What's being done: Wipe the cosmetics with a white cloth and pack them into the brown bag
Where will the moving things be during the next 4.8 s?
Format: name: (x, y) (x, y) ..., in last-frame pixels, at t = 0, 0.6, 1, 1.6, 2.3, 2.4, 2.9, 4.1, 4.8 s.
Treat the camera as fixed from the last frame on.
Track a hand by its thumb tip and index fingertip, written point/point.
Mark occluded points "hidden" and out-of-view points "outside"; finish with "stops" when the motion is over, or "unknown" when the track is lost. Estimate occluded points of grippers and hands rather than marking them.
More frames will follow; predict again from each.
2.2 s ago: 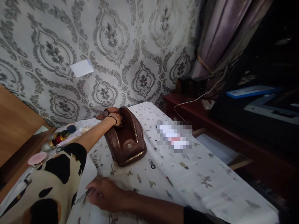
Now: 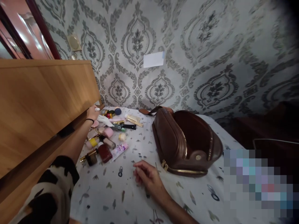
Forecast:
white cloth: (104, 119) (102, 120) (101, 120) (134, 172) (130, 168) (134, 168) (143, 163) (139, 162) (132, 164)
frosted jar with gold lid: hidden hidden (101, 110) (149, 166) (155, 163) (155, 162) (163, 172) (164, 171) (155, 178)
left hand: (99, 112)/(99, 111) (105, 120)/(105, 115) (106, 114)/(101, 109) (138, 176)/(139, 158) (131, 163)/(128, 158) (133, 163)/(131, 156) (142, 156)/(144, 153) (145, 165)/(139, 148) (138, 156)/(139, 156)
right hand: (135, 167)/(133, 168) (135, 166)/(132, 170) (136, 164)/(133, 166) (154, 155)/(144, 158) (160, 153)/(146, 155) (160, 154)/(146, 156) (152, 167)/(149, 157) (159, 166)/(150, 159) (136, 183)/(143, 159)

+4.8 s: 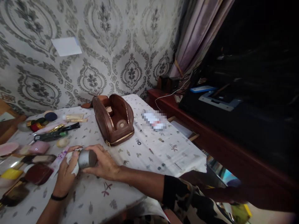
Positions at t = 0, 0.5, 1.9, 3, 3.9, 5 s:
white cloth: (73, 162) (73, 163) (65, 162) (72, 163) (70, 159) (71, 162)
frosted jar with gold lid: (87, 159) (87, 158) (82, 156) (83, 155) (81, 152) (78, 155)
left hand: (76, 151)/(81, 150) (75, 155)/(80, 151) (57, 155)/(70, 148) (73, 161)/(78, 163) (88, 159)/(75, 145) (72, 156)/(80, 144)
right hand: (81, 175)/(83, 150) (77, 173)/(86, 151) (80, 162)/(82, 149) (83, 156)/(85, 152) (89, 147)/(88, 147) (80, 168)/(80, 146)

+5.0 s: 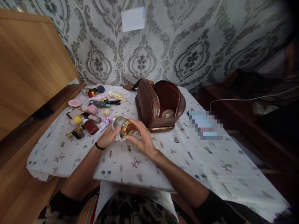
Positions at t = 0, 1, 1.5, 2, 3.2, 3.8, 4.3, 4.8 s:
white cloth: (116, 129) (118, 129) (120, 128) (121, 127) (113, 126) (120, 132) (127, 138) hidden
frosted jar with gold lid: (123, 126) (129, 123) (130, 127) (131, 123) (131, 127) (131, 128) (169, 86) (166, 92)
left hand: (120, 125)/(123, 118) (127, 126)/(124, 120) (125, 127)/(126, 119) (126, 127)/(124, 121) (121, 124)/(122, 116) (127, 134)/(133, 119) (172, 91)/(168, 78) (165, 101)/(164, 94)
right hand: (125, 137)/(127, 120) (130, 131)/(132, 118) (126, 132)/(131, 120) (133, 125)/(135, 120) (125, 133)/(132, 119) (130, 131)/(135, 116) (130, 132)/(127, 131) (129, 136)/(126, 134)

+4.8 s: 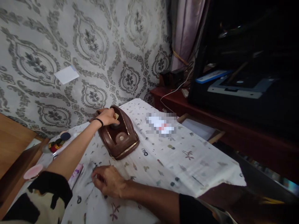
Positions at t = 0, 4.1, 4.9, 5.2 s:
frosted jar with gold lid: (47, 148) (46, 142) (83, 184) (92, 171)
left hand: (118, 124)/(115, 119) (54, 143)/(55, 136) (86, 183)/(89, 179) (85, 182)/(89, 172)
right hand: (95, 182)/(91, 182) (94, 175)/(95, 179) (81, 203)/(85, 175) (87, 177)/(95, 165)

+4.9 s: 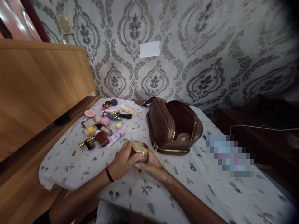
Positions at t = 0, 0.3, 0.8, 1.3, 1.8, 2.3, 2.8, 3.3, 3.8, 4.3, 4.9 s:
white cloth: (130, 137) (132, 147) (143, 154) (136, 151) (143, 155) (136, 149) (136, 138) (139, 148) (137, 147) (135, 143) (138, 149)
frosted jar with gold lid: (140, 152) (148, 146) (147, 154) (144, 151) (142, 147) (143, 151) (141, 153) (149, 150) (145, 152) (146, 148) (146, 149)
left hand: (140, 152)/(139, 150) (129, 148)/(134, 142) (141, 149)/(145, 148) (138, 143)/(139, 144) (147, 154)/(142, 144) (140, 144)/(139, 144) (141, 137)/(137, 137) (146, 146)/(143, 138) (143, 148)/(143, 143) (140, 143)/(141, 137) (146, 149)/(143, 139)
right hand: (134, 164)/(135, 144) (142, 148)/(144, 142) (137, 159)/(139, 146) (139, 157)/(143, 143) (141, 162)/(141, 142) (138, 160)/(142, 141) (140, 162)/(143, 144) (142, 156)/(149, 142) (139, 160)/(142, 143) (143, 157)/(143, 143) (151, 146)/(142, 144)

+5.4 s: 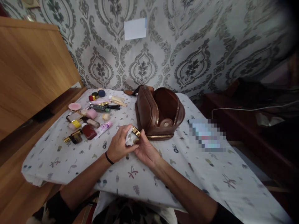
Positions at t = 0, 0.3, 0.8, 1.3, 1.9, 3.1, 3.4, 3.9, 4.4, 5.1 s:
white cloth: (130, 138) (123, 137) (120, 138) (121, 137) (122, 137) (119, 135) (118, 135) (118, 130) (121, 140) hidden
frosted jar with gold lid: (135, 135) (129, 136) (128, 138) (129, 136) (130, 140) (128, 138) (129, 139) stops
left hand: (137, 144)/(133, 125) (131, 143)/(129, 127) (126, 136)/(130, 133) (132, 144)/(131, 129) (130, 141)/(132, 132) (125, 130)/(129, 126) (124, 131)/(125, 130) (122, 131)/(120, 120) (122, 132)/(124, 132) (132, 138)/(132, 129)
right hand: (141, 127)/(129, 130) (137, 132)/(131, 134) (134, 136)/(134, 135) (135, 134)/(132, 132) (133, 134)/(132, 138) (128, 145)/(129, 131) (131, 145)/(127, 133) (131, 143)/(132, 130) (129, 145)/(132, 131) (128, 148)/(135, 126)

